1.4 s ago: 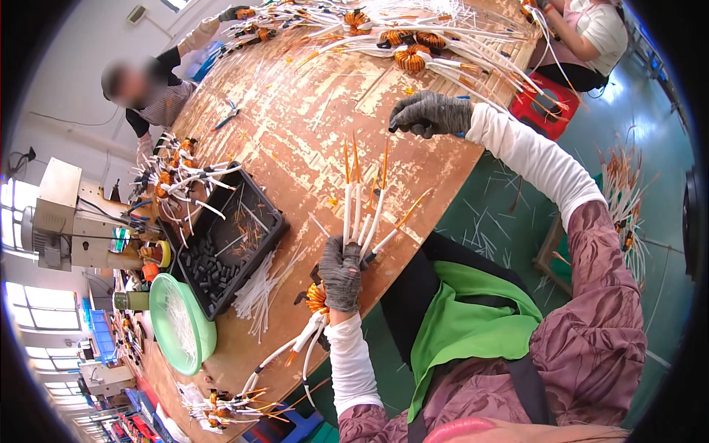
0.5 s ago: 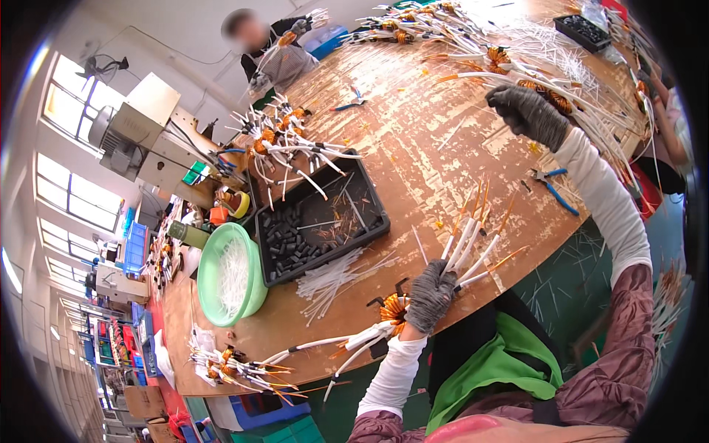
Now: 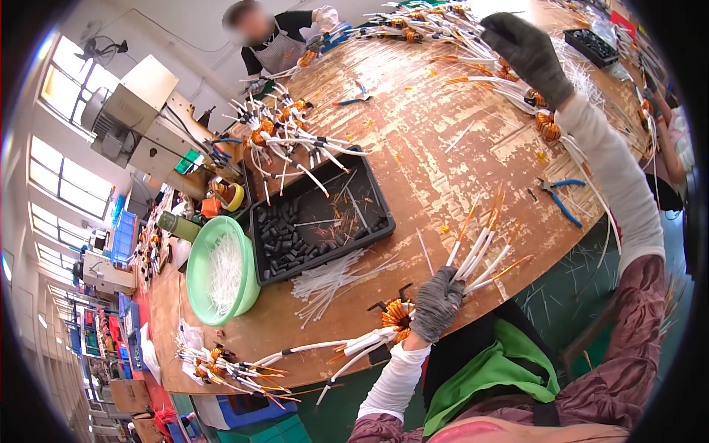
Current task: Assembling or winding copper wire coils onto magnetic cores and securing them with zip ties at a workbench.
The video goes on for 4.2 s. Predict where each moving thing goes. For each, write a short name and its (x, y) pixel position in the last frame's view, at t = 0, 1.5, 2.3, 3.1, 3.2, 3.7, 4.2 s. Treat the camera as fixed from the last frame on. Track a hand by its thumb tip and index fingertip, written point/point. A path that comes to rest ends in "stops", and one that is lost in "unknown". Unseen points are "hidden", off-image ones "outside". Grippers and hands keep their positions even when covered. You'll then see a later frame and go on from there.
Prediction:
short black sleeve: hidden (533, 244) (538, 233) (533, 186) (535, 188) (530, 201) (508, 246)
right hand: (490, 34)/(488, 24) (542, 244)/(537, 237) (548, 227)/(542, 232) (546, 179)/(536, 183) (547, 181)/(539, 187) (540, 191)/(534, 199) (514, 244)/(507, 249)

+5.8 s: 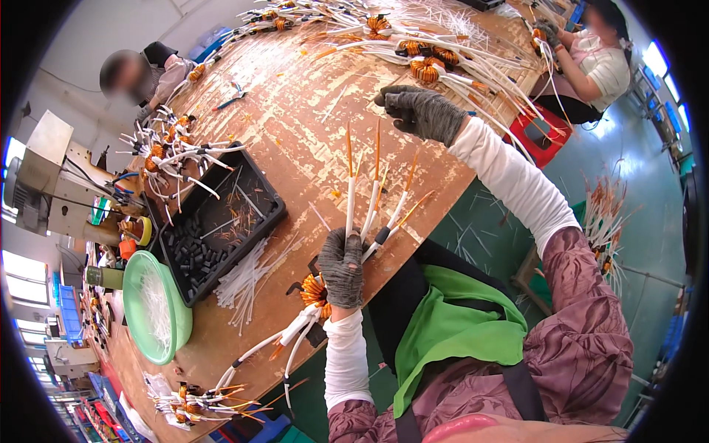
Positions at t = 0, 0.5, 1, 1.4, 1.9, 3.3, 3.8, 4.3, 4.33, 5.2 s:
short black sleeve: (380, 100) (380, 105) (378, 141) (386, 175) (379, 176) (372, 231) stops
short black sleeve: hidden hidden hidden hidden hidden (345, 111) (335, 114) (343, 130) (343, 132) (371, 112)
right hand: (395, 97)/(385, 91) (392, 100)/(384, 97) (382, 135)/(376, 132) (384, 168)/(381, 170) (373, 170)/(379, 177) (363, 102)/(348, 96) (348, 107)/(336, 101) (343, 118)/(334, 116) (346, 121)/(337, 118) (386, 102)/(372, 101)

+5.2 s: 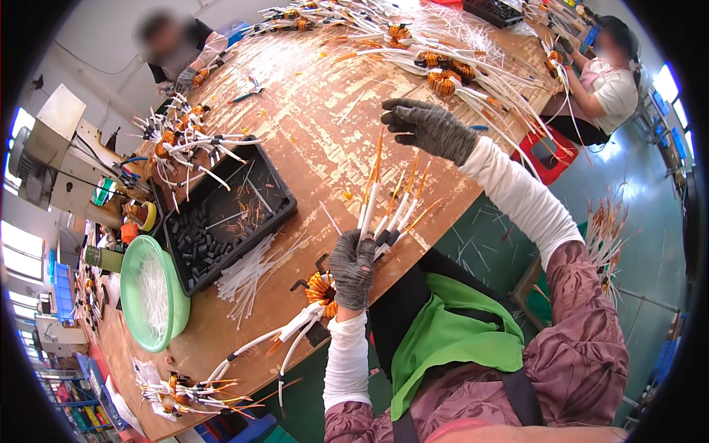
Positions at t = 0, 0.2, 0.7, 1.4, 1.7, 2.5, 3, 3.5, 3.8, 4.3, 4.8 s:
short black sleeve: (392, 237) (393, 237) (392, 238) (392, 238) (393, 238) (392, 236) (369, 218) (383, 232) stops
short black sleeve: (382, 237) (383, 237) (383, 238) (381, 238) (384, 237) (378, 235) (355, 217) (369, 233) stops
short black sleeve: (387, 119) (378, 115) (375, 122) (367, 162) (379, 182) (365, 224) (342, 208) (357, 223) stops
left hand: (370, 239)/(370, 236) (371, 238)/(371, 236) (371, 239)/(371, 236) (370, 239)/(370, 238) (371, 239)/(371, 236) (331, 301)/(297, 277) (327, 307)/(295, 282) (389, 296)/(378, 289) (403, 301)/(395, 294) (245, 313)/(230, 303) (252, 301)/(245, 293)
right hand: (406, 110)/(391, 107) (398, 109)/(384, 106) (395, 114)/(384, 114) (385, 149)/(370, 149) (378, 181)/(377, 180) (414, 201)/(411, 206) (399, 215)/(391, 224) (411, 272)/(403, 262) (481, 191)/(483, 186) (479, 224)/(480, 217) (475, 226)/(473, 221)

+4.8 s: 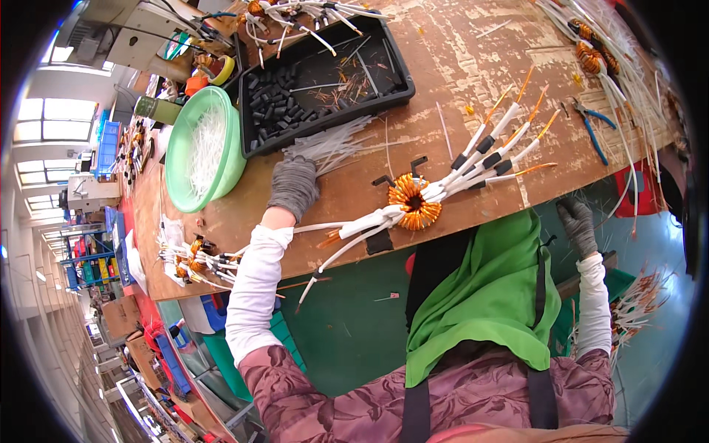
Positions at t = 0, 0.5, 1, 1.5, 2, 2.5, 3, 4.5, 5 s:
copper coil with white-sleeved leads: (414, 202) (414, 202) (414, 202) (414, 202) (414, 202) (414, 202) (394, 189) (401, 200) (403, 200)
bunch of white zip ties: (323, 147) (283, 146) (450, 127) (521, 138) (584, 154) (493, 224) (514, 151) (512, 170) (514, 169)
white zip tie: hidden hidden hidden (471, 200) (491, 164) (484, 192) (452, 181) (485, 188) (487, 181)
left hand: (314, 180)/(309, 169) (262, 176)/(264, 162) (436, 191)/(434, 173) (462, 224)/(463, 223) (490, 225)/(498, 222) (487, 222)/(486, 205) (470, 180)/(470, 171) (478, 183)/(482, 173) (486, 189)/(494, 180)
right hand: (563, 209)/(562, 203) (576, 220)/(579, 223) (452, 178)/(428, 175) (529, 128)/(500, 128) (571, 169)/(555, 153) (497, 230)/(503, 220) (499, 166)/(490, 164) (500, 190)/(495, 195) (503, 190)/(492, 195)

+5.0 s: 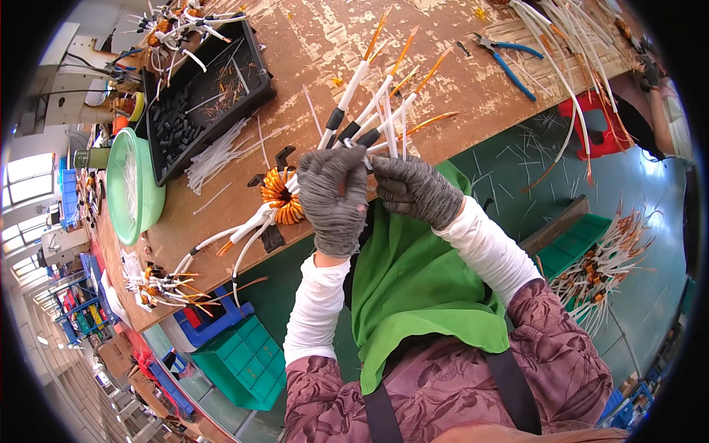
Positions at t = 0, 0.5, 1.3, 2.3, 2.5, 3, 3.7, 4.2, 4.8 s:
bunch of white zip ties: (394, 133) (370, 236) (419, 154) (403, 121) (409, 124) (426, 119) (434, 145) (466, 132) (397, 198)
white zip tie: (359, 155) (367, 187) (389, 212) (365, 199) (367, 199) (375, 219) (392, 222) (380, 193) (354, 232)
white zip tie: hidden hidden (379, 162) (331, 91) (335, 111) (379, 148) (384, 143) (404, 176) (381, 245)
short black sleeve: (369, 137) (375, 143) (375, 136) (368, 141) (369, 141) hidden hidden (373, 138) (381, 196)
short black sleeve: (335, 119) (341, 123) (347, 117) hidden hidden (346, 116) stops
left hand: (360, 164)/(361, 153) (360, 162)/(365, 147) (392, 172)/(382, 170) (351, 102)/(344, 103) (354, 114)/(350, 109) (368, 141)/(369, 129) (395, 173)/(401, 153) (333, 178)/(319, 151) (312, 203)/(282, 172)
right hand: (384, 160)/(374, 169) (359, 242)/(348, 216) (414, 173)/(393, 184) (388, 148)/(387, 156) (394, 148)/(390, 147) (404, 149)/(399, 153) (402, 176)/(397, 170) (430, 154)/(424, 150) (405, 204)/(401, 195)

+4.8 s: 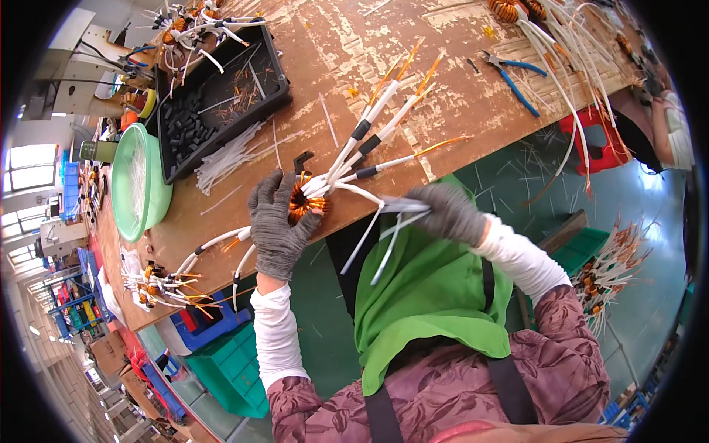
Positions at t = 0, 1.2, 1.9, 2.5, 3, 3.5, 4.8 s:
copper coil with white-sleeved leads: (305, 197) (299, 208) (288, 207) (290, 206) (293, 206) (290, 204) (288, 196)
bunch of white zip ties: (403, 208) (403, 130) (388, 139) (396, 145) (401, 171) (424, 172) (411, 125)
white zip tie: (361, 239) (382, 226) (380, 235) (378, 240) (380, 241) (380, 241) (381, 233)
white zip tie: (387, 253) (413, 230) (410, 237) (402, 244) (410, 244) (411, 247) (410, 231)
white zip tie: hidden (296, 196) (320, 150) (359, 175) (363, 170) (377, 202) (370, 209)
white zip tie: hidden hidden hidden hidden hidden (385, 172) (355, 124)
short black sleeve: (390, 205) (395, 186) hidden hidden hidden hidden (396, 188)
left hand: (321, 210)/(293, 179) (318, 177)/(310, 171) (334, 155)/(332, 144) (345, 172)/(344, 160) (369, 193)/(373, 179) (355, 178)/(349, 159) (355, 120)/(349, 120)
right hand: (410, 214)/(407, 205) (392, 149)/(378, 152) (377, 164)/(368, 168) (382, 176)/(375, 186) (382, 194)/(379, 192) (406, 198)/(393, 210) (397, 153)/(388, 166)

